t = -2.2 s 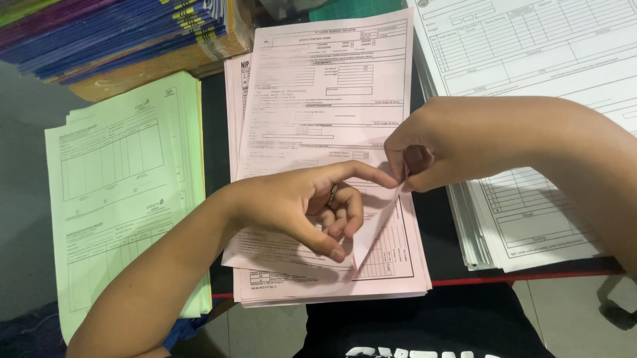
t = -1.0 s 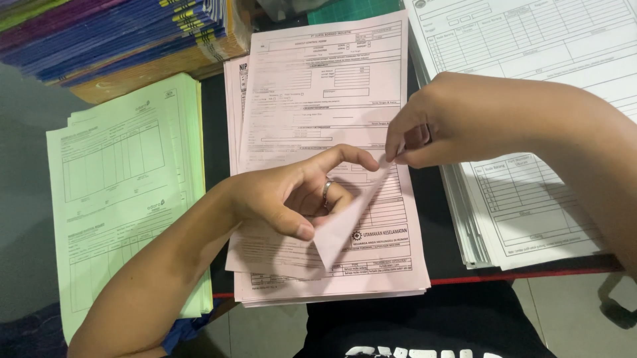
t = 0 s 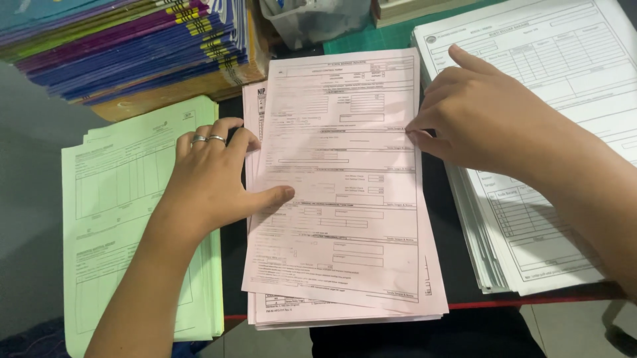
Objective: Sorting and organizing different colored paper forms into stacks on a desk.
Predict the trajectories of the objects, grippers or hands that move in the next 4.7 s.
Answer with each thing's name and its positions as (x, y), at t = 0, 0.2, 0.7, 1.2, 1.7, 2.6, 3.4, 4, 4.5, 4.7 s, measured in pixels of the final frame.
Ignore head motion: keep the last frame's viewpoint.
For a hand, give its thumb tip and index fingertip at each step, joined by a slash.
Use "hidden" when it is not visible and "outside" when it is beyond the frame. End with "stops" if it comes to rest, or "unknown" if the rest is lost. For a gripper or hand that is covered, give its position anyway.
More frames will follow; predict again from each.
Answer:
pink paper form: (336, 174) (340, 189) (340, 183) (329, 184) (338, 181) (347, 187) (348, 194) (352, 185) (356, 195) (351, 194)
left hand: (292, 195)/(256, 145) (287, 173)/(246, 120) (276, 173)/(254, 134) (282, 167)/(263, 130) (403, 344)/(421, 285) (416, 298)/(413, 287) (370, 299)/(362, 283) (272, 255)/(262, 259) (368, 305)/(351, 284) (364, 293)/(359, 278)
right hand: (416, 138)/(419, 138) (418, 145)/(421, 143) (406, 143)/(403, 126) (408, 146)/(394, 125) (414, 176)/(385, 161) (418, 170)/(395, 152) (429, 252)/(384, 214) (442, 262)/(374, 117) (408, 248)/(346, 125) (409, 248)/(344, 132)

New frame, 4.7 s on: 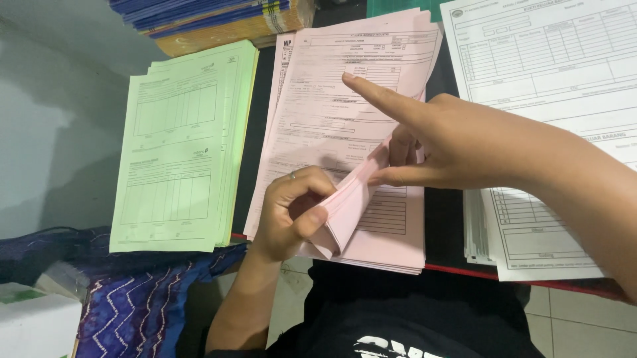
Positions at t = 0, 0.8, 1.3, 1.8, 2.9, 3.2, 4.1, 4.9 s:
pink paper form: (336, 129) (338, 142) (344, 142) (352, 137) (360, 148) stops
left hand: (326, 212)/(334, 208) (341, 243)/(353, 190) (317, 211)/(303, 127) (318, 201)/(302, 125) (302, 133)/(293, 66) (312, 184)/(304, 117) (272, 170)/(302, 148) (381, 194)/(403, 112)
right hand: (380, 188)/(345, 76) (418, 162)/(385, 109) (437, 116)/(433, 103) (425, 110)/(407, 65) (435, 105)/(419, 64) (437, 127)/(409, 91) outside unknown

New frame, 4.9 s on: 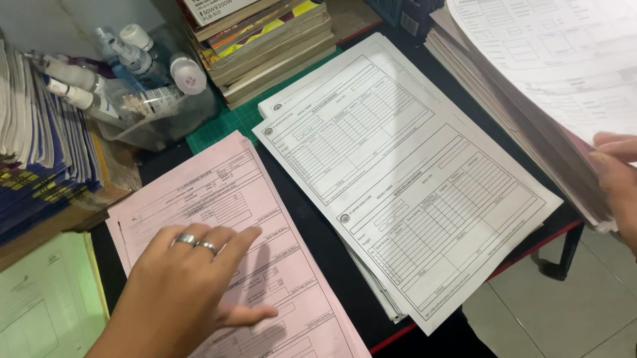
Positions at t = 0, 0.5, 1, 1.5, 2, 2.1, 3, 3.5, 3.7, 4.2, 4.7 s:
white docket form: (538, 103) (510, 128) (362, 185) (337, 167) (353, 191) (342, 189) (313, 206) (275, 232) (185, 288) (126, 341) (95, 343)
pink paper form: hidden hidden hidden hidden (447, 177) (437, 173) (398, 170) (363, 211) (283, 255) (223, 311) (223, 311)
left hand: (277, 315)/(250, 232) (345, 219)/(335, 188) (317, 182)/(328, 184) (291, 182)/(300, 177) (286, 198)/(274, 185) (281, 196)/(270, 183) (252, 209)/(251, 193) (217, 227)/(230, 223) (142, 270)/(156, 260) (71, 334)/(82, 324) (53, 331)/(80, 305)

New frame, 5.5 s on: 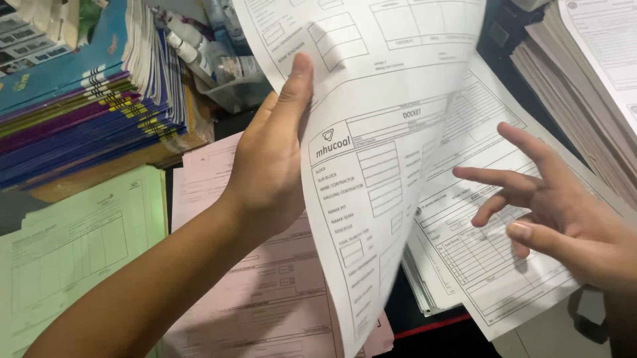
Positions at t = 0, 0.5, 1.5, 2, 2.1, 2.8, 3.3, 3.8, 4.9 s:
white docket form: (368, 114) (368, 143) (460, 174) (459, 172) (459, 172) (470, 172) (454, 161) stops
pink paper form: (279, 273) (279, 273) (279, 273) (279, 273) (279, 273) (279, 273) (279, 273) (279, 273) (235, 268)
left hand: (297, 61)/(340, 60) (296, 117)/(307, 118) (353, 171)/(400, 63) (347, 146)/(415, 55) (346, 145)/(417, 55) (352, 137)/(434, 58) (325, 119)/(403, 53) (185, 233)/(154, 200) (181, 235)/(167, 230)
right hand: (507, 224)/(500, 126) (448, 246)/(449, 169) (539, 317)/(511, 183) (537, 293)/(519, 161) (539, 293)/(523, 159) (553, 290)/(549, 156) (535, 311)/(529, 162) (341, 243)/(327, 197) (303, 173)/(286, 137)

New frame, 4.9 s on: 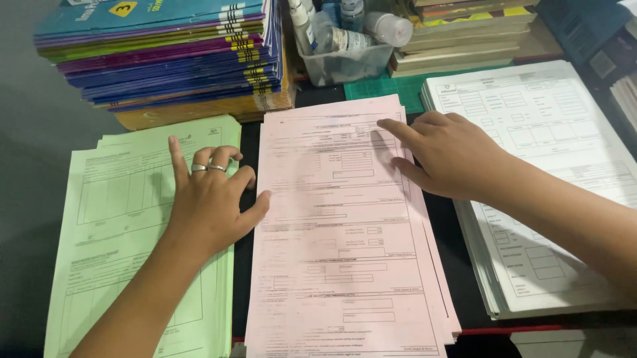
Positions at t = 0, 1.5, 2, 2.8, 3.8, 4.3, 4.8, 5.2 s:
pink paper form: (340, 231) (354, 228) (357, 226) (351, 216) stops
left hand: (261, 194)/(246, 187) (294, 224)/(252, 229) (307, 254)/(255, 218) outside/(318, 245) (351, 144)/(357, 104) (365, 127)/(363, 91) (305, 146)/(291, 121) (280, 148)/(270, 146)
right hand: (397, 160)/(385, 122) (397, 156)/(393, 132) (398, 152)/(396, 129) (395, 153)/(394, 134) (402, 153)/(394, 130) (405, 157)/(396, 135) (403, 156)/(397, 131) (397, 150)/(389, 123)

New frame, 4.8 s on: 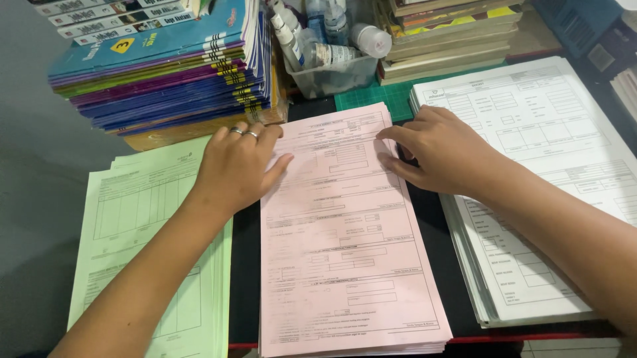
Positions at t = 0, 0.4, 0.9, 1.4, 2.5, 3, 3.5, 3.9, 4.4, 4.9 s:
left hand: (291, 157)/(278, 134) (271, 160)/(262, 158) (270, 162)/(271, 147) (272, 163)/(271, 146) (275, 162)/(270, 146) (277, 161)/(268, 148) (270, 155)/(266, 152) (265, 154)/(264, 153) (274, 157)/(267, 152) (273, 159)/(268, 151)
right hand: (387, 162)/(381, 138) (382, 157)/(373, 130) (386, 151)/(377, 131) (382, 158)/(379, 141) (380, 165)/(380, 141) (379, 166)/(376, 140) (382, 167)/(379, 143) (385, 164)/(382, 144) (385, 165)/(387, 152) (386, 164)/(386, 151)

